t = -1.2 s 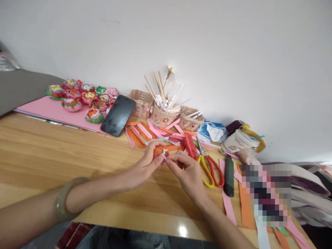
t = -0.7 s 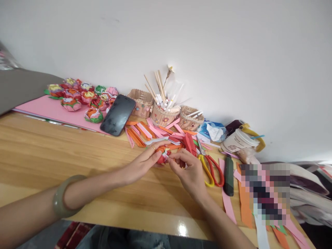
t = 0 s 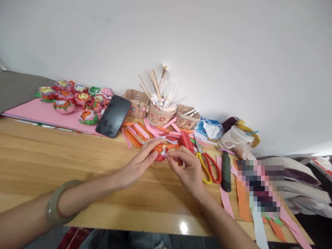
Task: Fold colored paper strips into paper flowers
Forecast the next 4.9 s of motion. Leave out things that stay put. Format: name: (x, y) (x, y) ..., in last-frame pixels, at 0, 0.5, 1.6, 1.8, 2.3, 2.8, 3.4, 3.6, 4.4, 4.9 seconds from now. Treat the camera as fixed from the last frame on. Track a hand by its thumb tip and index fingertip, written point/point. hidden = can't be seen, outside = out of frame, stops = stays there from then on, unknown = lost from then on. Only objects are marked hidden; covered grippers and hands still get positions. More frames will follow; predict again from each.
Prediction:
right hand: (168, 156)/(164, 156) (166, 158)/(163, 159) (167, 156)/(162, 159) (167, 157)/(163, 157) (166, 157)/(164, 159) (163, 159)/(163, 163) stops

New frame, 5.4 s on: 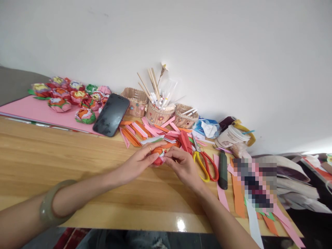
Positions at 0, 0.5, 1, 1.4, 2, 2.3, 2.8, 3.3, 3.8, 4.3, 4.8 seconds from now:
multicolored paper flower: (158, 156) (158, 157) (159, 158) (159, 152) (158, 149) (156, 151) (151, 156) (152, 159) (151, 161) (155, 162) (160, 155)
left hand: (161, 152)/(169, 144) (161, 153)/(167, 146) (163, 155)/(169, 148) (160, 150)/(165, 139) (154, 143)/(160, 136) (149, 138)/(164, 140) (151, 138)/(161, 152) (152, 140)/(161, 157) (153, 139)/(162, 155) (153, 140)/(164, 152) (144, 131)/(158, 141)
right hand: (162, 157)/(160, 163) (161, 159)/(159, 161) (158, 162)/(163, 164) (167, 154)/(163, 154) (168, 160)/(161, 148) (179, 151)/(174, 143) (171, 156)/(165, 154) (162, 171)/(154, 163) (159, 173)/(157, 157) (154, 170)/(156, 150) (159, 164)/(162, 147)

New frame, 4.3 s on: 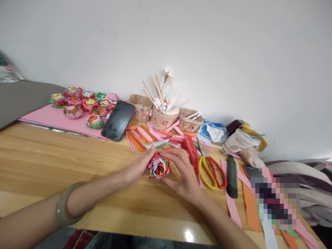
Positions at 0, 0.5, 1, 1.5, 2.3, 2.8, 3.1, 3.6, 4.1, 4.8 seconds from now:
multicolored paper flower: (159, 167) (164, 160) (152, 173) (151, 171) (149, 172) (149, 171) (150, 163) (145, 167) (61, 123) (38, 108)
left hand: (157, 145)/(168, 156) (148, 136)/(162, 146) (145, 126)/(147, 127) (146, 182)/(157, 162) (146, 183)/(154, 160) (146, 179)/(156, 163) (144, 175)/(151, 151) (144, 176)/(150, 161) (71, 131)/(68, 119) (53, 107)/(36, 99)
right hand: (158, 175)/(159, 155) (163, 169)/(166, 152) (157, 191)/(152, 156) (153, 185)/(154, 160) (149, 188)/(149, 162) (153, 180)/(151, 163) (157, 174)/(153, 154) (153, 177)/(149, 158) (153, 177)/(148, 168) (151, 180)/(145, 176)

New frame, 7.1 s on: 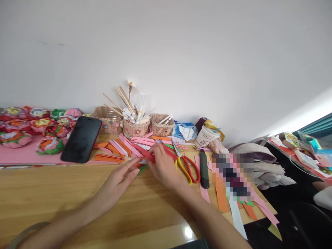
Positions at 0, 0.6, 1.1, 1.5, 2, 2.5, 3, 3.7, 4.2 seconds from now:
red folded paper strip: (144, 152) (131, 161) (127, 159) (134, 167) (134, 161) (131, 157) (130, 152) (116, 156) (120, 160)
white folded paper strip: (134, 163) (134, 163) (134, 163) (134, 163) (134, 163) (134, 163) (134, 163) (141, 160) (144, 159)
left hand: (139, 169)/(143, 160) (130, 157)/(129, 156) (127, 152)/(124, 153) (134, 159)/(134, 157) (137, 166)/(140, 155) (131, 157)/(129, 152) (129, 157)/(129, 146) (118, 148)/(125, 148) (123, 151)/(128, 150)
right hand: (148, 158)/(148, 154) (136, 173)/(128, 164) (154, 152)/(151, 146) (133, 178)/(133, 157) (141, 167)/(133, 159) (141, 163)/(136, 161) (140, 162)/(139, 158) (148, 160)/(148, 159) (148, 161)/(148, 162)

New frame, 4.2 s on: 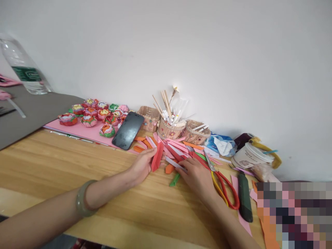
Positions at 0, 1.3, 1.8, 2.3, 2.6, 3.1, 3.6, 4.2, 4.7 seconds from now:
red folded paper strip: (157, 157) (168, 168) (158, 161) (156, 159) (156, 160) (155, 161) (155, 160) (159, 161) (160, 161)
white folded paper strip: (174, 163) (172, 164) (160, 161) (158, 159) (158, 159) (157, 160) (157, 159) (161, 163) hidden
pink folded paper strip: hidden hidden hidden hidden (176, 149) (176, 149) (172, 150) (164, 156) (162, 155)
left hand: (159, 149)/(164, 150) (173, 165)/(176, 161) (163, 159)/(165, 156) (160, 157)/(163, 154) (161, 158)/(164, 154) (159, 159)/(163, 157) (160, 158)/(162, 156) (163, 157)/(163, 154) (166, 159)/(167, 154)
right hand: (178, 166)/(178, 167) (171, 171)/(172, 185) (181, 161)/(179, 164) (174, 169)/(170, 171) (173, 168)/(173, 160) (182, 160)/(179, 156) (182, 156)/(178, 151) (170, 162)/(167, 163) (165, 168)/(157, 164)

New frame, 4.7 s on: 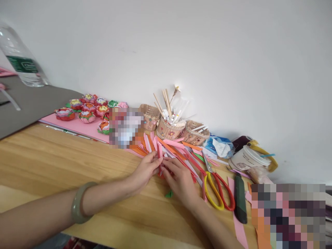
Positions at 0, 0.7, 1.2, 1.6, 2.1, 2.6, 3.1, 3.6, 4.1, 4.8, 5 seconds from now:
red folded paper strip: (159, 160) (158, 160) (160, 163) (166, 167) (166, 168) (172, 166) (174, 170) (169, 162) (170, 167) (174, 177) (173, 177)
pink folded paper strip: (161, 155) (160, 159) (163, 162) (168, 164) hidden hidden hidden hidden hidden hidden hidden
green folded paper strip: (169, 194) (173, 190) (174, 166) (169, 168) (169, 167) hidden hidden hidden hidden (170, 175) (170, 178)
left hand: (165, 158)/(165, 154) (161, 159)/(165, 157) (168, 160)/(169, 157) (174, 167)/(174, 165) (176, 172)/(179, 166) (178, 176)/(177, 178) (177, 176)/(173, 177) (169, 156)/(166, 162) (171, 161)/(167, 166) (169, 181)/(172, 169) (172, 181)/(174, 170)
right hand: (163, 168)/(155, 163) (177, 179)/(175, 182) (173, 166)/(172, 166) (170, 167)/(170, 164) (171, 168)/(173, 163) (171, 171)/(171, 168) (175, 167)/(175, 170) (175, 166)/(177, 169) (173, 172)/(178, 186) (178, 190)/(176, 197) (180, 192)/(177, 201)

